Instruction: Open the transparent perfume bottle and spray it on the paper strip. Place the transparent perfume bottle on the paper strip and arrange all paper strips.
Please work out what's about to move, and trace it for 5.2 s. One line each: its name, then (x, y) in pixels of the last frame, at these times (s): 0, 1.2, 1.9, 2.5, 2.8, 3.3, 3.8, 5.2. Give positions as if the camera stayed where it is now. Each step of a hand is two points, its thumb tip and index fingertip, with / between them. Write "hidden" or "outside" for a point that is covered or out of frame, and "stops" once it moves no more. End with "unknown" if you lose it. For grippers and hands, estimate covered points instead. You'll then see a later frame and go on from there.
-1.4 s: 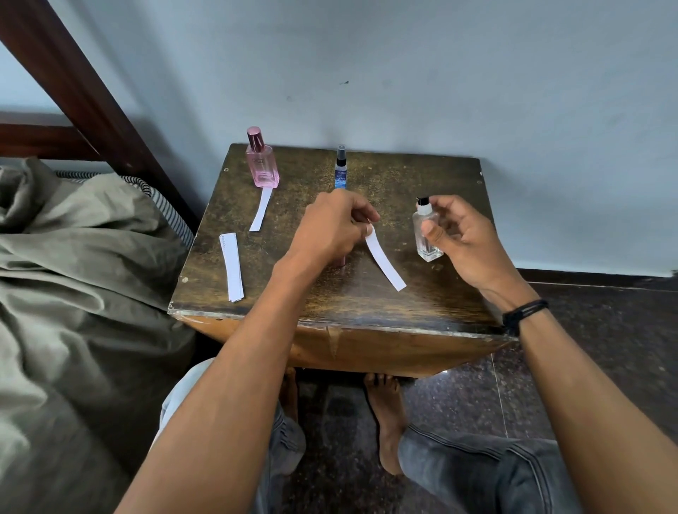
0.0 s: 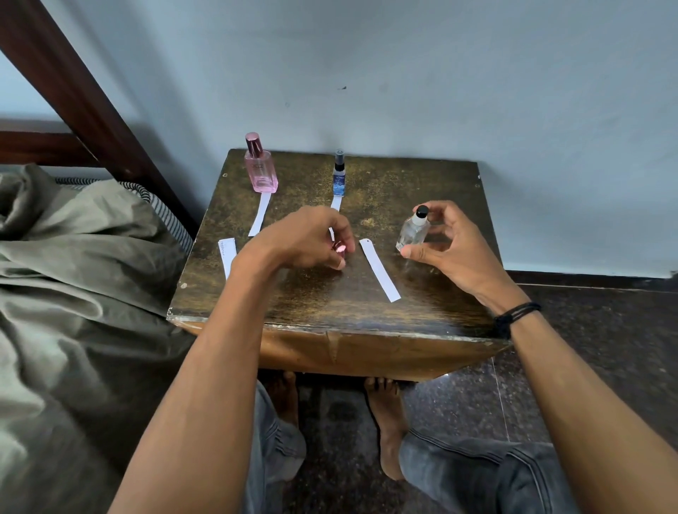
transparent glass perfume bottle: (413, 233) (408, 238) (407, 240) (392, 232) (349, 227) (318, 243) stops
metallic pink bottle cap: (340, 250) (419, 210) (418, 214) (401, 204) (355, 197) (318, 218) stops
white paper strip: (379, 270) (379, 270) (379, 270) (379, 270) (379, 270) (379, 270) (379, 270) (380, 256)
left hand: (344, 267)/(351, 252) (414, 223)/(425, 191) (413, 224)/(422, 197) (398, 217)/(406, 185) (357, 215)/(360, 177) (290, 209)/(297, 176) (259, 174)/(264, 165) (184, 123)/(191, 114)
right hand: (400, 251)/(414, 214) (400, 245)/(409, 217) (400, 245)/(409, 216) (388, 240)/(394, 214) (347, 236)/(349, 207) (320, 255)/(318, 226) (362, 235)/(355, 212) (387, 219)/(384, 216)

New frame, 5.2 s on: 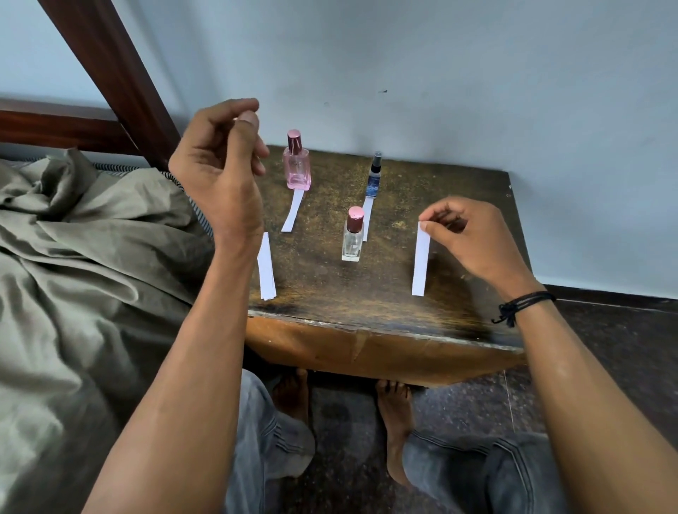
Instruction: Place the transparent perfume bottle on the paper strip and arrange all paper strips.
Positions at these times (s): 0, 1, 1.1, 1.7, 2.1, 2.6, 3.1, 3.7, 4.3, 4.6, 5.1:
white paper strip: (421, 259) (443, 257) (452, 256) (481, 247) (480, 245) (477, 246) (477, 235) (473, 228) stops
left hand: (246, 117)/(253, 109) (425, 276)/(414, 286) (420, 274)/(414, 284) (467, 279)/(463, 255) (470, 277)/(470, 258) (468, 273)/(467, 261) (465, 267)/(467, 255) (465, 264)/(465, 249) (465, 260)/(466, 248) (467, 260)/(466, 247) (458, 262)/(458, 263)
right hand: (423, 223)/(420, 220) (448, 230)/(445, 225) (456, 227)/(452, 222) (490, 220)/(490, 214) (485, 220)/(483, 215) (481, 224)/(474, 224) (492, 217)/(477, 211) (496, 219)/(475, 208) (493, 217)/(475, 204) (491, 215)/(472, 205) (487, 206)/(474, 204)

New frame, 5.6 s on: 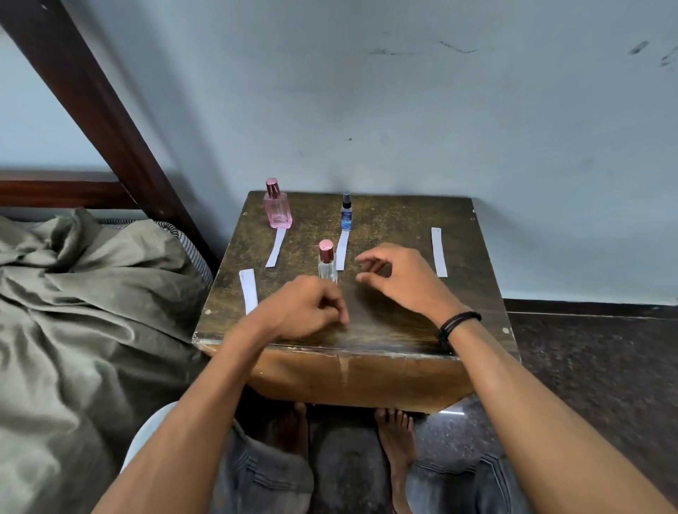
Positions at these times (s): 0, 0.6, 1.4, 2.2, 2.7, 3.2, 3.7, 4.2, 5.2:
transparent glass perfume bottle: (327, 270) (328, 273) (418, 236) (445, 221) stops
metallic pink bottle cap: (326, 251) (327, 252) (427, 213) (453, 201) stops
left hand: (332, 315)/(345, 324) (313, 288)/(315, 271) (398, 258)/(408, 233) (432, 254)/(432, 219) (431, 255)/(434, 220) (432, 256)/(433, 219) (437, 264)/(419, 222) (440, 273)/(415, 218) (431, 255)/(414, 215)
right hand: (358, 278)/(354, 261) (328, 281)/(334, 265) (418, 241)/(418, 227) (447, 228)/(445, 208) (445, 228)/(445, 209) (444, 228)/(444, 209) (445, 231)/(443, 210) (447, 231)/(444, 213) (440, 239)/(458, 208)

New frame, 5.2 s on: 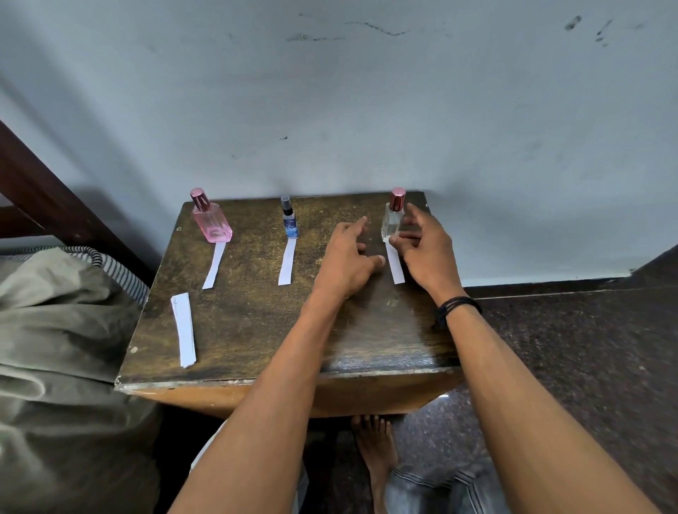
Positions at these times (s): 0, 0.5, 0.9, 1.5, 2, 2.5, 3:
stack of white paper strips: (184, 330) (184, 330) (184, 330) (184, 330) (180, 319) (168, 318) (167, 317)
left hand: (383, 258)/(362, 215) (313, 271)/(339, 263) (207, 280)/(234, 274) (118, 319)/(147, 306) (190, 319)/(172, 296) (176, 321)/(163, 299) (180, 321)/(166, 298)
right hand: (392, 239)/(408, 204) (415, 245)/(410, 237) (345, 270)/(338, 269) (261, 305)/(256, 307) (273, 298)/(269, 299) (294, 280)/(291, 281) (306, 277)/(302, 277)

